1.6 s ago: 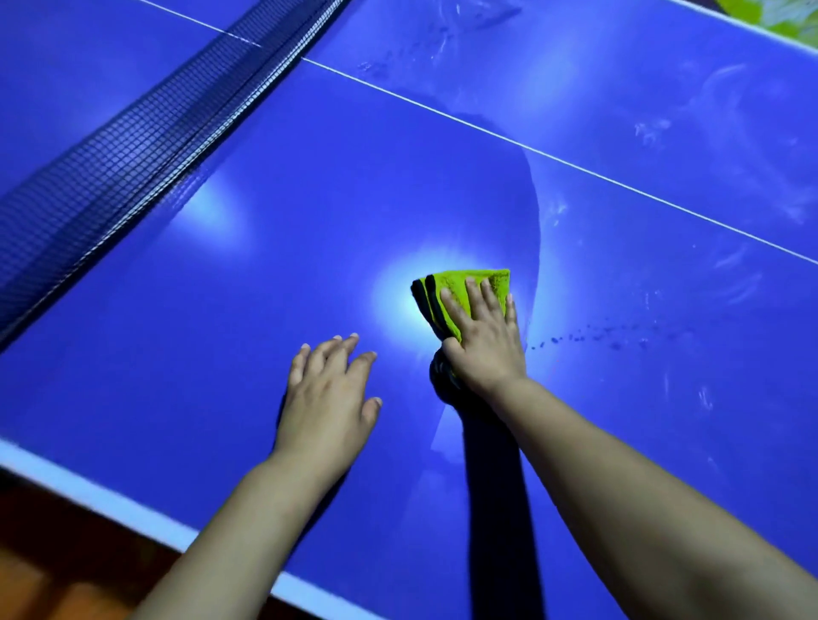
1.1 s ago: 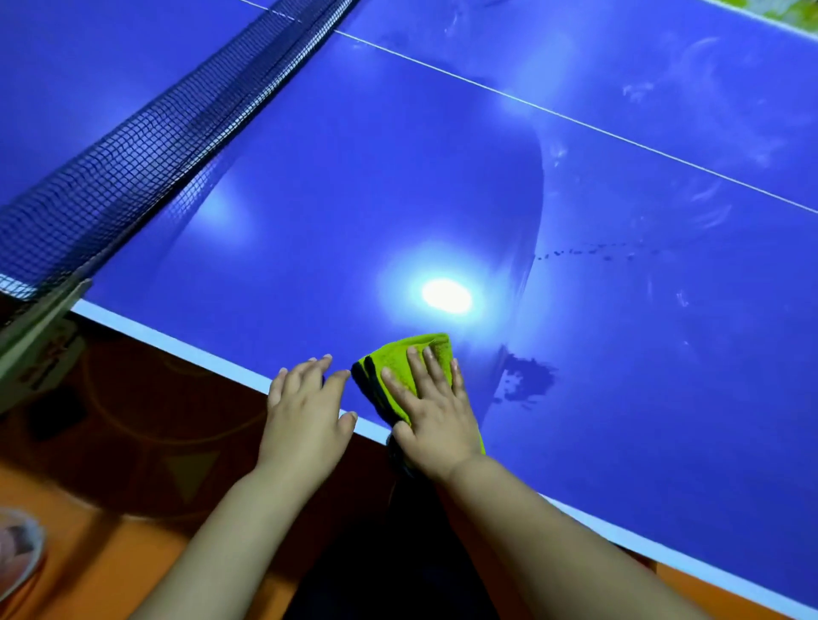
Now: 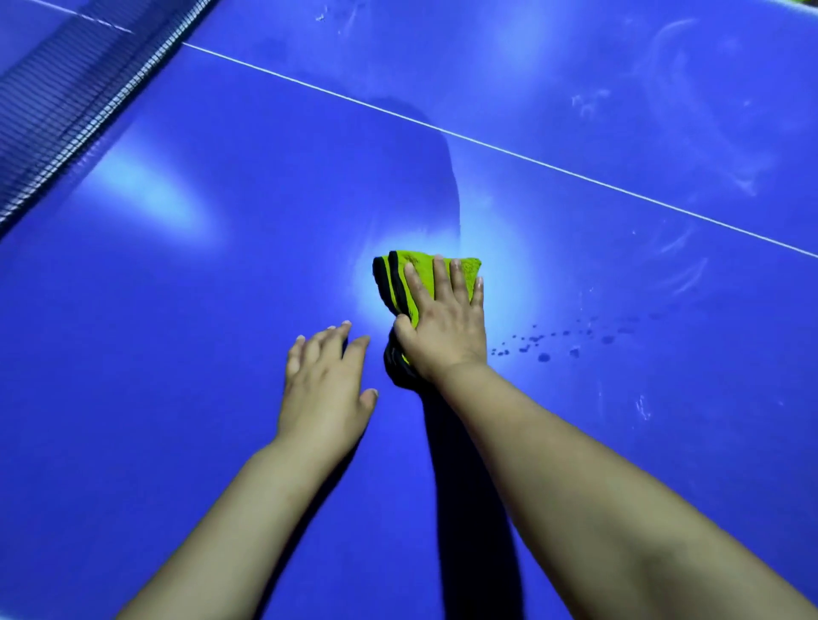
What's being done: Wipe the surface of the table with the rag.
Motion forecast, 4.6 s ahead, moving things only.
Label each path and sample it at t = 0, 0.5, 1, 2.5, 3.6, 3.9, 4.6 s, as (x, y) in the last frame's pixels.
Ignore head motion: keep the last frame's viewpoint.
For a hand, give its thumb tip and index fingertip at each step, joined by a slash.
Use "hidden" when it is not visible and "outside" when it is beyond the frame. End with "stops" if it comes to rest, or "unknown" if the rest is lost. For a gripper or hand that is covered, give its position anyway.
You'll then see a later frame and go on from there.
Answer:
lime green rag with black trim: (428, 304) (444, 148) (514, 188) outside (563, 188) (599, 226) (609, 483)
left hand: (375, 378)/(365, 322) (415, 286)/(407, 246) (453, 314)/(443, 272) outside/(369, 602) (541, 335)/(530, 293) (552, 366)/(540, 321) (516, 605)/(495, 534)
right hand: (404, 313)/(412, 260) (428, 155)/(429, 122) (498, 196)/(499, 159) outside/(479, 589) (545, 195)/(548, 158) (581, 238)/(591, 198) (578, 491)/(598, 429)

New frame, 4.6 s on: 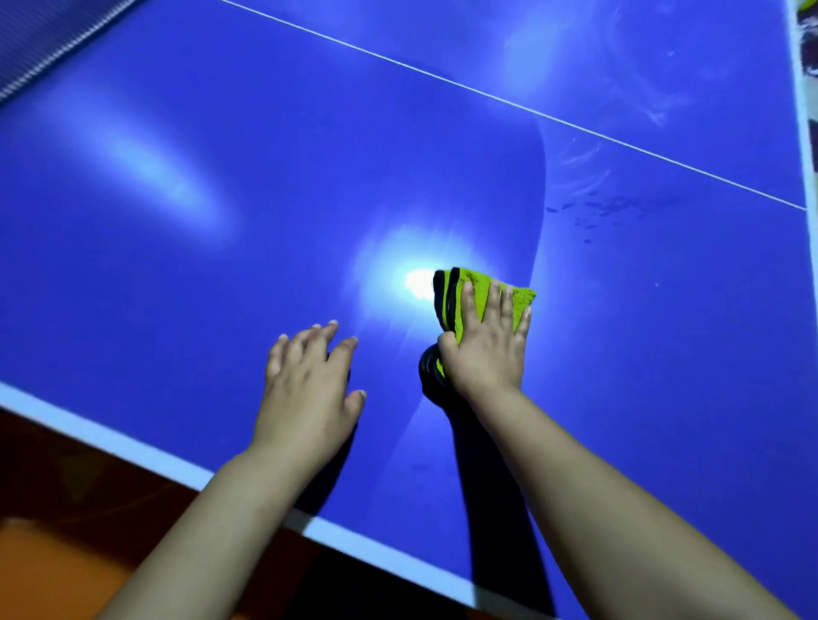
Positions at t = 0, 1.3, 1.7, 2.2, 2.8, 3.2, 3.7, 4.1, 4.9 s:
lime green rag with black trim: (478, 326) (526, 307) (540, 174) (563, 137) (601, 248) (582, 396) (546, 582) (594, 494) (624, 185)
left hand: (363, 383)/(353, 328) (478, 335)/(473, 271) (512, 273)/(504, 217) (541, 262)/(537, 208) (551, 341)/(545, 280) (500, 465)/(491, 388) (504, 566)/(493, 478) (536, 496)/(529, 420) (617, 293)/(607, 243)
right hand: (450, 331)/(472, 280) (498, 295)/(527, 250) (518, 169)/(534, 136) (552, 138)/(559, 109) (574, 249)/(595, 210) (548, 392)/(577, 342) (514, 613)/(534, 537) (561, 476)/(596, 423) (608, 183)/(622, 150)

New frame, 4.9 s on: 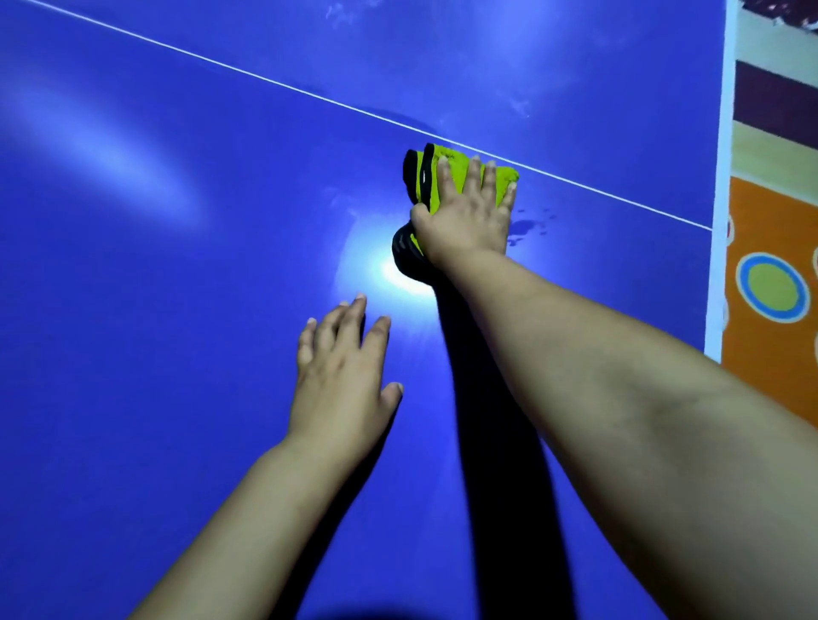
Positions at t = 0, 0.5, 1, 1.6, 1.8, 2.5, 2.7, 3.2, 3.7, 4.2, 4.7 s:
lime green rag with black trim: (454, 205) (524, 210) (497, 418) outside outside outside (552, 513) (576, 241) (651, 278) (664, 575) outside
left hand: (400, 372)/(385, 302) (456, 391)/(441, 326) (371, 573)/(360, 500) outside outside outside/(404, 583) (476, 540)/(453, 452) (546, 390)/(523, 316) (552, 432)/(527, 360) (545, 613)/(522, 513) outside
right hand: (426, 203)/(450, 155) (501, 215)/(521, 168) (457, 436)/(481, 364) outside outside outside (496, 532)/(476, 456) (549, 250)/(540, 206) (624, 282)/(630, 236) (611, 588)/(618, 505) outside

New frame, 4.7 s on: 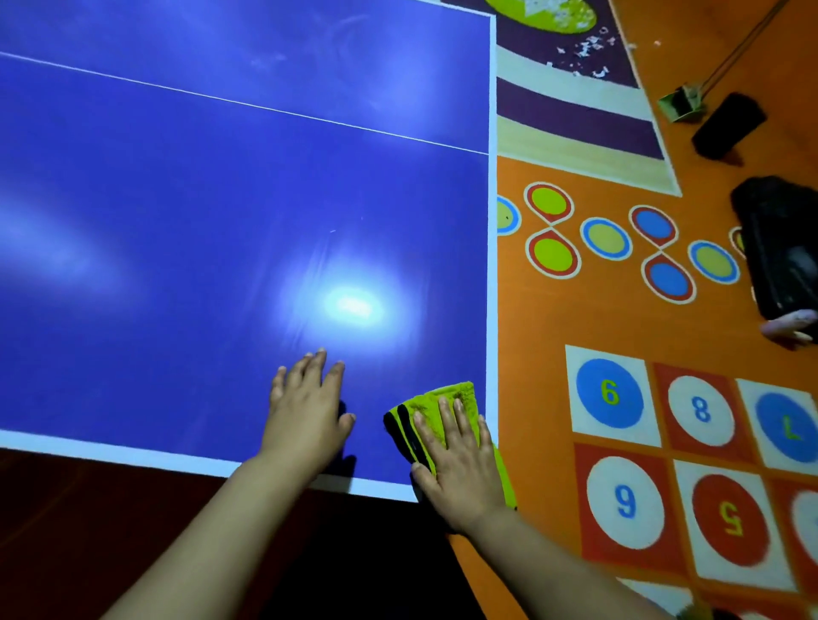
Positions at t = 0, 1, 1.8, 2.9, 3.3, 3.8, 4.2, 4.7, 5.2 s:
lime green rag with black trim: (447, 447) (515, 375) (442, 426) (124, 405) (274, 417) (468, 414) (379, 376) (194, 344) (274, 316)
left hand: (354, 404)/(340, 349) (449, 349)/(469, 338) (296, 388)/(298, 388) (16, 398)/(28, 386) (137, 393)/(146, 382) (293, 375)/(302, 366) (190, 350)/(197, 324) (68, 317)/(85, 298) (163, 301)/(178, 282)
right hand: (411, 472)/(416, 423) (546, 416)/(551, 403) (410, 406)/(428, 366) (77, 404)/(101, 351) (246, 411)/(269, 367) (447, 384)/(476, 355) (354, 347)/(391, 323) (148, 328)/(190, 295) (245, 302)/(265, 272)

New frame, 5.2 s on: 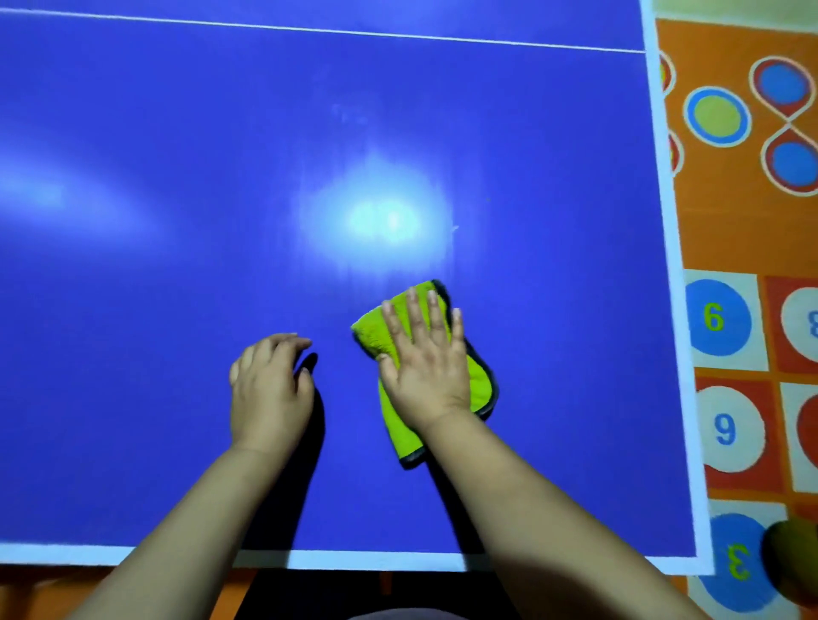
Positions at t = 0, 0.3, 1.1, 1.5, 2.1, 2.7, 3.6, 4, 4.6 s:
lime green rag with black trim: (423, 368) (592, 342) (460, 296) (305, 280) (587, 242) (561, 212) (403, 175) (600, 155) (506, 129)
left hand: (295, 377)/(303, 348) (427, 337)/(428, 311) (300, 327)/(298, 302) (222, 344)/(219, 320) (429, 270)/(425, 248) (397, 245)/(392, 222) (322, 226)/(311, 198) (452, 186)/(448, 156) (343, 174)/(334, 147)
right hand: (386, 358)/(393, 306) (567, 314)/(583, 272) (408, 273)/(445, 227) (261, 276)/(261, 223) (567, 216)/(589, 174) (522, 181)/(562, 148) (369, 157)/(373, 111) (574, 128)/(598, 90) (476, 101)/(507, 67)

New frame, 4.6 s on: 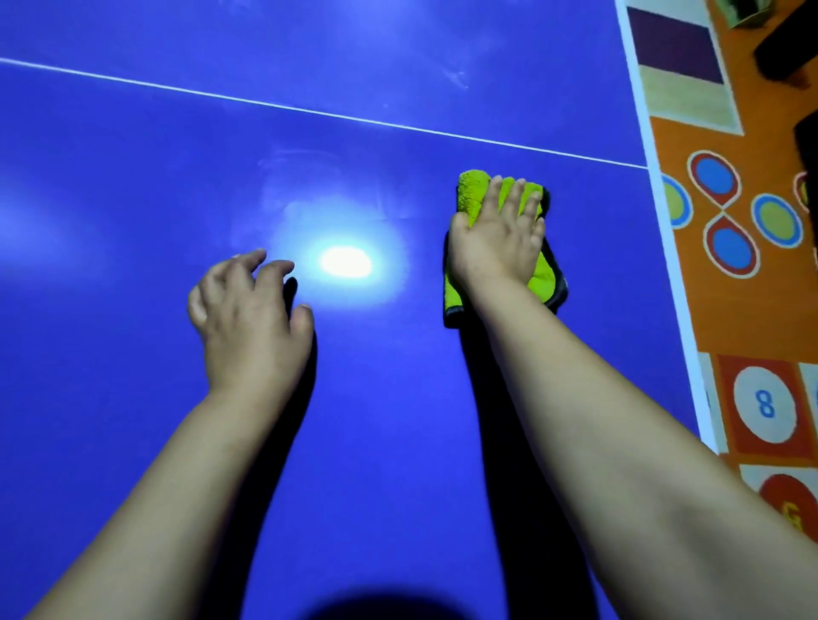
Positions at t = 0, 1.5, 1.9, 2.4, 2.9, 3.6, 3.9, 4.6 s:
lime green rag with black trim: (501, 248) (640, 205) (505, 173) (296, 154) (205, 279) outside outside outside
left hand: (290, 305)/(280, 268) (489, 226)/(481, 190) (347, 208)/(326, 169) (55, 197)/(25, 150) outside outside outside outside
right hand: (466, 214)/(503, 177) (621, 171)/(652, 148) (468, 135)/(502, 102) (245, 124)/(257, 66) (153, 286)/(135, 222) outside outside outside

